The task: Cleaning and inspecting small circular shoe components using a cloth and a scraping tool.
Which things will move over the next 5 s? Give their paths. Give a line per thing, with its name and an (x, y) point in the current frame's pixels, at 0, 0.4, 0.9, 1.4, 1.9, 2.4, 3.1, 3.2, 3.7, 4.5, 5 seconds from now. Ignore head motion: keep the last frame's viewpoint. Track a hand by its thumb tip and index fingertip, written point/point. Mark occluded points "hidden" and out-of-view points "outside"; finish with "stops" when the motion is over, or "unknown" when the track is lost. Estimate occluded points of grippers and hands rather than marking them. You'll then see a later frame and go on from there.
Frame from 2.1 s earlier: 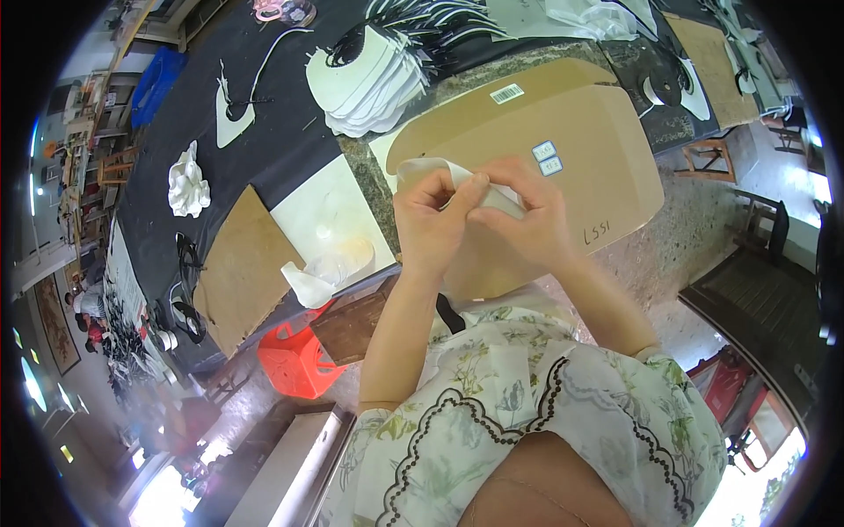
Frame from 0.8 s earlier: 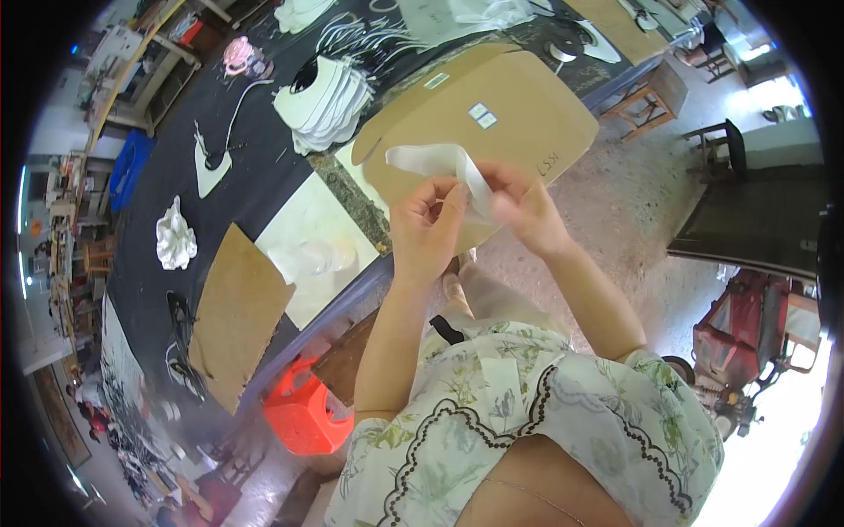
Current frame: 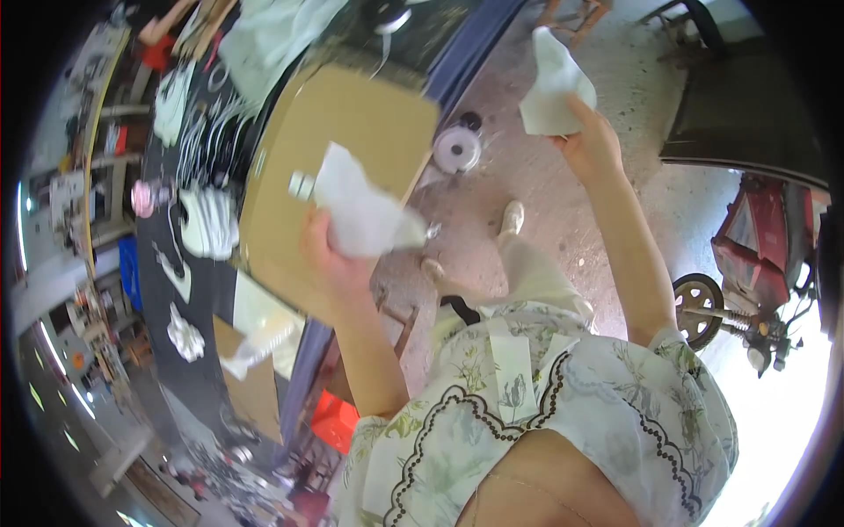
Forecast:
white cloth piece: (361, 211) (406, 108) outside outside outside (524, 111) (360, 353) (306, 325) (243, 408) (233, 401) (228, 375)
white cloth piece: (555, 87) (591, 41) outside outside outside hidden hidden hidden hidden hidden hidden
black thread snips: hidden hidden hidden hidden hidden hidden outside (295, 34) (245, 344) (247, 407) (243, 375)
left hand: (318, 212)/(330, 200) (367, 110)/(360, 91) outside outside outside (519, 133)/(511, 133) (353, 353)/(349, 348) (305, 334)/(304, 326) (236, 403)/(232, 399) (245, 413)/(227, 404) (240, 379)/(224, 370)
right hand: (576, 97)/(562, 94) (599, 32)/(590, 36) outside outside outside (375, 30)/(367, 32) (344, 16)/(344, 20) (296, 51)/(293, 56) (233, 342)/(256, 353) (246, 406)/(267, 413) (242, 374)/(263, 381)

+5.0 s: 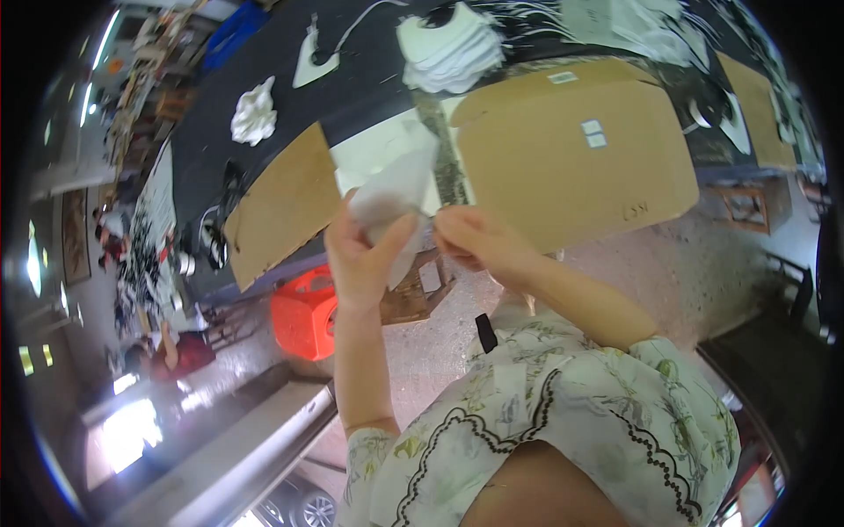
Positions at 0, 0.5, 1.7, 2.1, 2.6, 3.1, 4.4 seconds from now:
white cloth piece: (394, 200) (413, 208) (453, 245) (379, 278) (297, 242) (308, 235) (350, 217)
small white cloth offcut: hidden hidden (576, 139) (542, 129) stops
black thread snips: (427, 220) (433, 201) (601, 108) (581, 105) (576, 122) (528, 119) (496, 115)
left hand: (410, 220)/(392, 190) (427, 217)/(413, 194) (446, 239)/(448, 246) (378, 271)/(377, 265) (299, 232)/(296, 229) (304, 224)/(305, 219) (339, 218)/(341, 228)
right hand: (435, 219)/(445, 250) (442, 199)/(446, 229) (589, 131)/(588, 128) (566, 117)/(570, 108) (561, 138)/(575, 132) (543, 127)/(561, 113) (361, 205)/(366, 187)

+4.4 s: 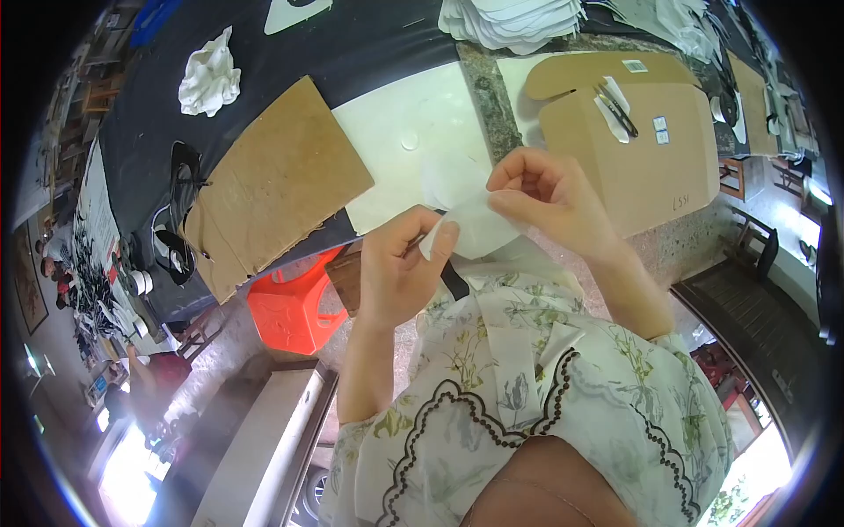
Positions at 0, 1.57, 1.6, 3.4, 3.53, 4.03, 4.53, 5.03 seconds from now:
white cloth piece: (471, 227) (461, 182) (461, 182) (459, 187) (459, 189) (460, 176) stops
left hand: (452, 228)/(449, 240) (455, 147)/(442, 162) (457, 147)/(444, 162) (432, 183)/(425, 191) (430, 183)/(423, 192) (436, 176)/(429, 188) (471, 183)/(458, 164) (476, 183)/(456, 160)
right hand: (494, 212)/(488, 183) (470, 204)/(466, 208) (471, 204)/(466, 208) (450, 210)/(455, 165) (451, 210)/(456, 165) (460, 196)/(458, 158) (461, 189)/(459, 157) (490, 186)/(485, 149)

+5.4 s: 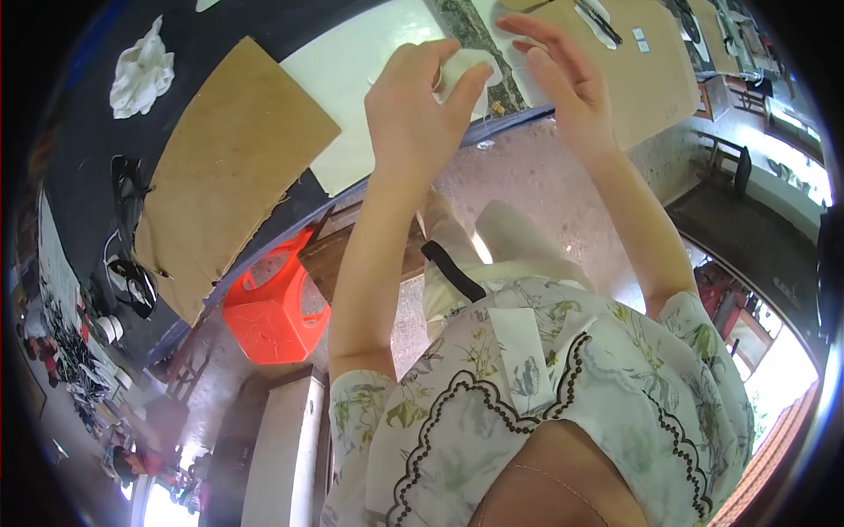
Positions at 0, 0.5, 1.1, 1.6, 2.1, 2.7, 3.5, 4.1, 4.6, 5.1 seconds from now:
white cloth piece: (468, 71) (483, 51) (481, 49) (474, 43) (475, 46) (470, 45) (446, 31) (428, 23) (451, 55) (438, 67)
left hand: (485, 74)/(452, 51) (494, 60)/(467, 40) (486, 50)/(466, 33) (481, 50)/(454, 24) (488, 53)/(464, 26) (483, 41)/(452, 29) (500, 34)/(474, 26) (450, 25)/(414, 15) (472, 58)/(445, 38) (446, 76)/(426, 50)
right hand: (534, 54)/(510, 21) (572, 22)/(532, 1) (575, 11)/outside (568, 2)/outside outside (666, 41)/(629, 18) (703, 105)/(676, 76) (700, 136)/(681, 117) (480, 43)/(452, 16) (440, 65)/(417, 33)

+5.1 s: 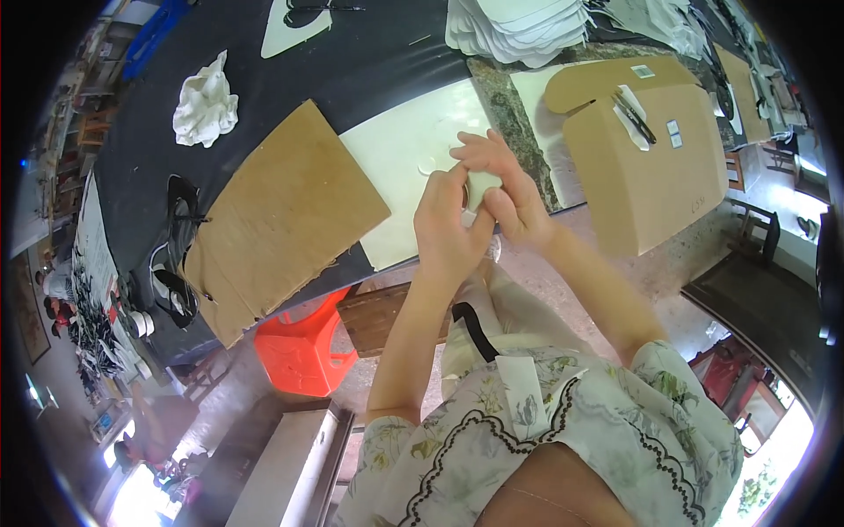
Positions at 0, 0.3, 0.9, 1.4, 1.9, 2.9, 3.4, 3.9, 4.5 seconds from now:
white cloth piece: (481, 188) (481, 184) (491, 203) (496, 203) (510, 198) (500, 194) (493, 204) (502, 194) (497, 191)
thin rubber band: hidden hidden hidden hidden hidden (482, 188) (443, 212) (485, 169) (492, 202)
left hand: (488, 195)/(473, 169) (475, 201)/(469, 169) (469, 215)/(473, 190) (422, 217)/(433, 188) (518, 208)/(510, 177) (481, 194)/(477, 194) (440, 218)/(429, 219) (476, 160)/(458, 162) (485, 216)/(474, 218)
right hand: (483, 189)/(466, 156) (481, 197)/(467, 161) (476, 216)/(481, 183) (472, 219)/(480, 187) (478, 213)/(483, 172) (476, 215)/(484, 173) (469, 215)/(482, 185) (477, 205)/(488, 175) (480, 205)/(483, 173)

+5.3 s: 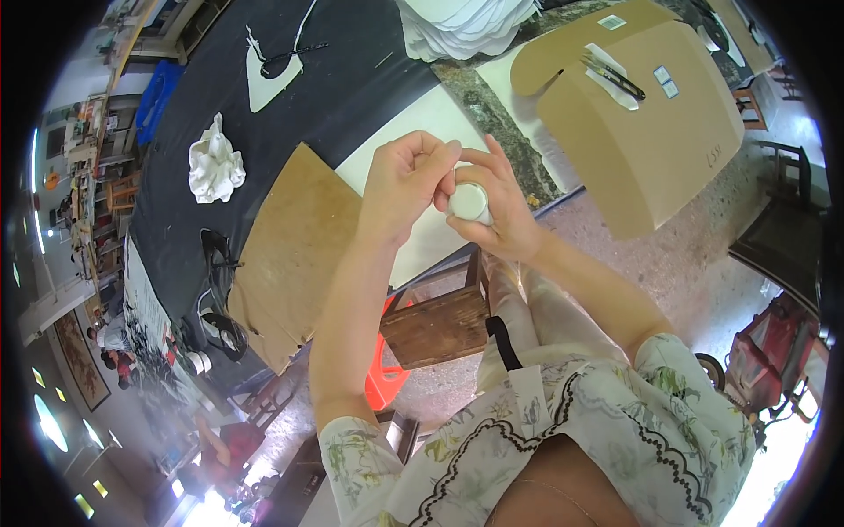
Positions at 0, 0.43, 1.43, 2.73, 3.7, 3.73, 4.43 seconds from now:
white cloth piece: (468, 202) (488, 187) (452, 214) (445, 217) (464, 209) (463, 208) (461, 200)
thin rubber band: hidden hidden hidden hidden (444, 211) (444, 210) (432, 195)
left hand: (458, 145)/(452, 166) (489, 160)/(470, 169) (467, 212)/(447, 198) (461, 215)/(436, 204) (459, 233)/(436, 207) (457, 232)/(436, 207) (425, 232)/(427, 205)
right hand: (448, 220)/(450, 181) (459, 200)/(473, 161) (597, 152)/(512, 127) (453, 269)/(441, 185) (465, 231)/(458, 193) (465, 230)/(459, 192) (463, 220)/(458, 186)

